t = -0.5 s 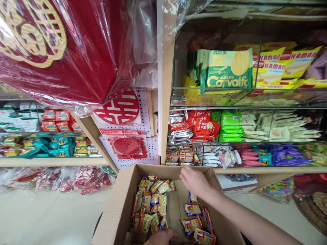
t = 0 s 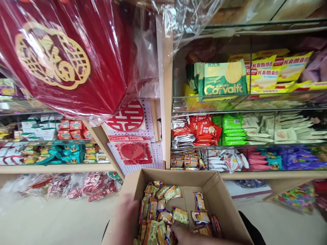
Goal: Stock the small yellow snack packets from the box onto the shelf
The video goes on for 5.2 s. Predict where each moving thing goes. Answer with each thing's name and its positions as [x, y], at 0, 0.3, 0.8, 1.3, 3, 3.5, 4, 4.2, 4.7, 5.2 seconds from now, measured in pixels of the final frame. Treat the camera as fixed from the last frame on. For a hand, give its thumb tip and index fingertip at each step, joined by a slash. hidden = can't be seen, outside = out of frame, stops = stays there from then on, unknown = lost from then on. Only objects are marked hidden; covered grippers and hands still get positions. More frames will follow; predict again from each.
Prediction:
stack of small yellow snack packets: hidden hidden [169, 222] [172, 201] hidden hidden hidden hidden hidden hidden

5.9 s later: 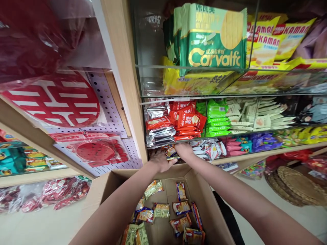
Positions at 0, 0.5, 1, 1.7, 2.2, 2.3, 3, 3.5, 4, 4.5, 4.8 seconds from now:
stack of small yellow snack packets: hidden hidden hidden hidden [159, 218] [148, 225] [152, 213] [158, 219] [157, 216] [152, 220] [152, 209]
right hand: [178, 148]/[177, 149] [180, 148]/[177, 147] [177, 145]/[175, 145] [174, 151]/[172, 151] [158, 215]/[156, 216] [161, 230]/[152, 223] [154, 212]/[157, 195] [172, 193]/[169, 206] [175, 186]/[170, 202] outside [154, 227]/[155, 210]

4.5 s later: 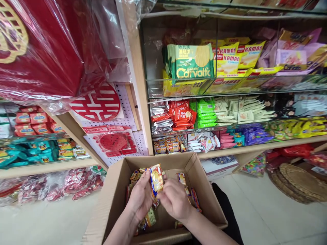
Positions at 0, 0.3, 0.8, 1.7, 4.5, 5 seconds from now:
stack of small yellow snack packets: [156, 179] [156, 175] [162, 180] [165, 182] hidden hidden
left hand: [153, 171]/[157, 169] [152, 170]/[154, 168] [163, 186]/[160, 174] [170, 191]/[161, 175] [124, 187]/[117, 172] [150, 179]/[150, 173]
right hand: [159, 194]/[164, 201] [158, 184]/[159, 179] [164, 186]/[162, 177] [164, 185]/[163, 180] unknown

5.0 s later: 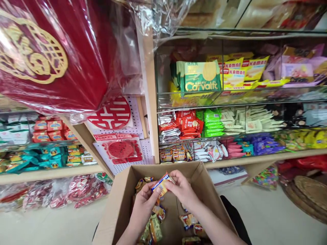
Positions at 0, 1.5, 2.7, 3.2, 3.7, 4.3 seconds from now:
left hand: [160, 188]/[159, 182] [132, 196]/[126, 180] [131, 199]/[127, 181] [131, 199]/[127, 181] [133, 193]/[126, 178] [133, 191]/[130, 178]
right hand: [166, 180]/[168, 180] [171, 141]/[172, 139] unknown

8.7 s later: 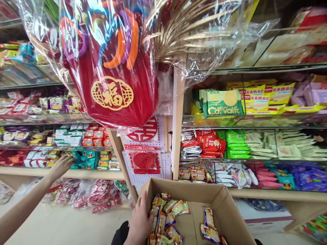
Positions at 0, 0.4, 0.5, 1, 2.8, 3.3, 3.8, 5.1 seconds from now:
stack of small yellow snack packets: hidden hidden [179, 212] [179, 201] hidden hidden hidden hidden
stack of small yellow snack packets: hidden hidden hidden hidden hidden outside hidden [190, 204]
left hand: [149, 211]/[145, 191] [156, 208]/[157, 192] [170, 205]/[170, 198] [170, 192]/[171, 202] [151, 205]/[148, 188] [153, 202]/[148, 186] [153, 200]/[149, 185] [171, 199]/[172, 200]

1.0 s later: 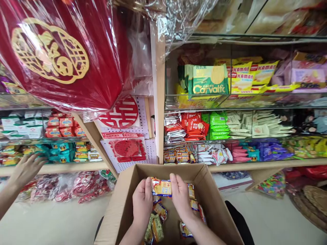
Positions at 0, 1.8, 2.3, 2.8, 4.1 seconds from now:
stack of small yellow snack packets: hidden hidden [188, 226] hidden [172, 188]
left hand: [152, 180]/[153, 189] [135, 194]/[131, 178] [137, 190]/[131, 176] [137, 189]/[132, 175] [154, 185]/[155, 186]

